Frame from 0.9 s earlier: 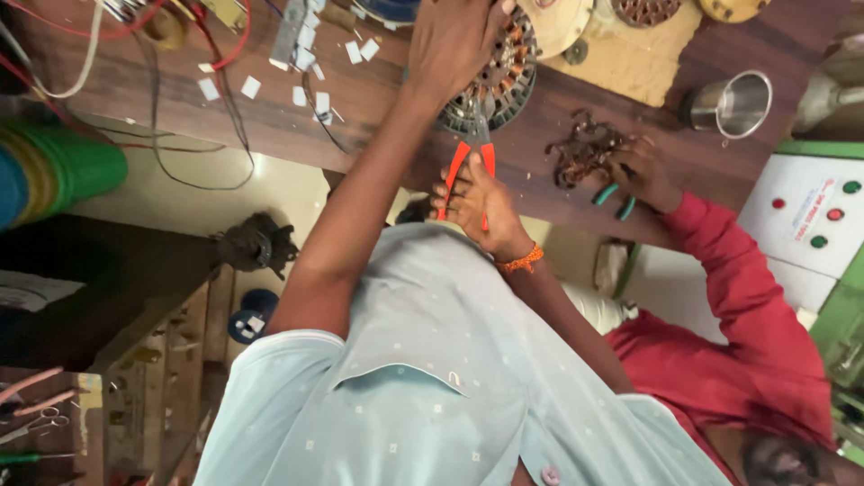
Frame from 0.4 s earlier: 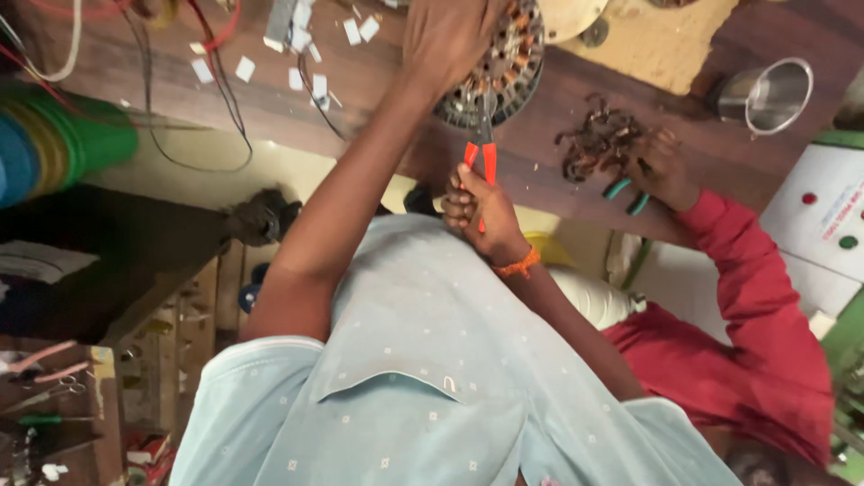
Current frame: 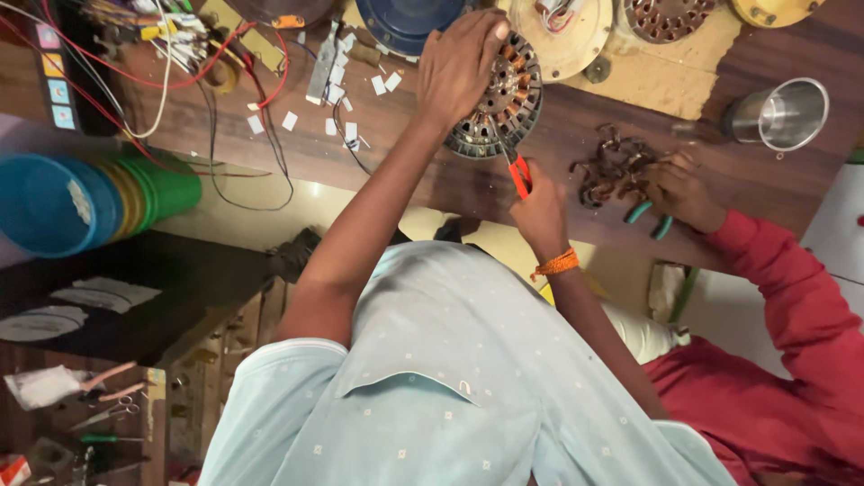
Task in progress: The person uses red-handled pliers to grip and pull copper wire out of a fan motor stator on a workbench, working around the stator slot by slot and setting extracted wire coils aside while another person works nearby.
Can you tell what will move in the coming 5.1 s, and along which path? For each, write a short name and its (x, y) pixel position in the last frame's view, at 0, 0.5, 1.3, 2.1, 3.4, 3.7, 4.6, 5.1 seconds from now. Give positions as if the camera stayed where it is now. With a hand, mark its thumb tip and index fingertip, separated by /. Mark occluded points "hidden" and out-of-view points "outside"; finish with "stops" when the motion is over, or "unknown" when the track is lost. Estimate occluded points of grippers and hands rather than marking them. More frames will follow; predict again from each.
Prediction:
red-handled pliers: (514, 163) (565, 157) (476, 162) (476, 162) (494, 174) (494, 182) (468, 164) (467, 166)
left hand: (500, 28)/(500, 18) (518, 185)/(532, 197) (450, 65)/(447, 65) (496, 35)/(507, 24) (513, 76)/(537, 26) (514, 95)/(529, 60) (478, 68)/(498, 39) (466, 34)/outside
right hand: (511, 182)/(509, 173) (563, 176)/(556, 171) (509, 182)/(509, 158) (500, 175)/(515, 148) (510, 182)/(507, 160) (518, 196)/(525, 166) (491, 168)/(491, 159) (497, 173)/(486, 168)

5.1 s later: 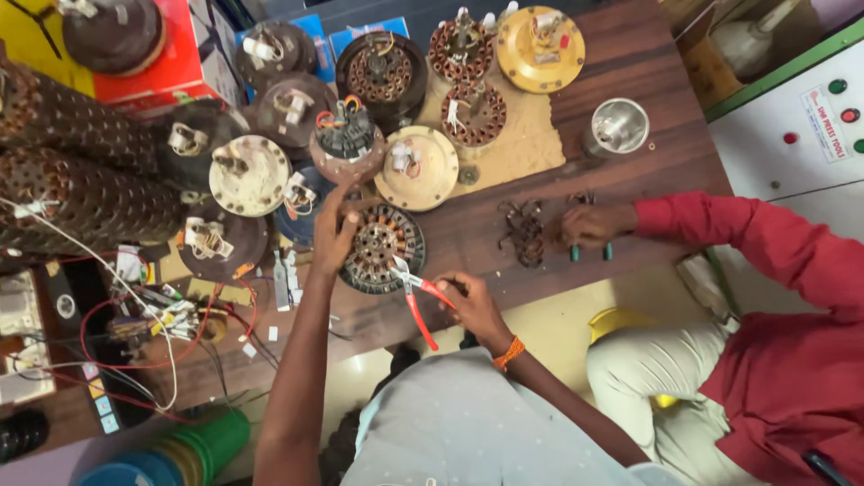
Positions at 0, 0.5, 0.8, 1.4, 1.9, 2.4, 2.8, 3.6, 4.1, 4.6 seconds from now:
red-handled pliers: (417, 292) (422, 289) (422, 291) (425, 290) (427, 284) (427, 284) (427, 286) (425, 294) (429, 288) (437, 282)
left hand: (360, 211)/(348, 175) (364, 205)/(374, 198) (364, 208)/(375, 203) (337, 200)/(367, 191) (338, 197)/(379, 196) (352, 186)/(381, 193) (375, 196)/(368, 170) (384, 210)/(398, 202) (351, 193)/(333, 167) (435, 347)/(434, 342)
right hand: (441, 285)/(433, 285) (447, 282)/(440, 283) (449, 283)/(442, 284) (446, 284)/(434, 284) (444, 290)/(435, 275) (454, 279)/(447, 281) (458, 288)/(448, 290) (443, 306)/(435, 290) (452, 287)/(441, 283) (461, 292)/(451, 280)

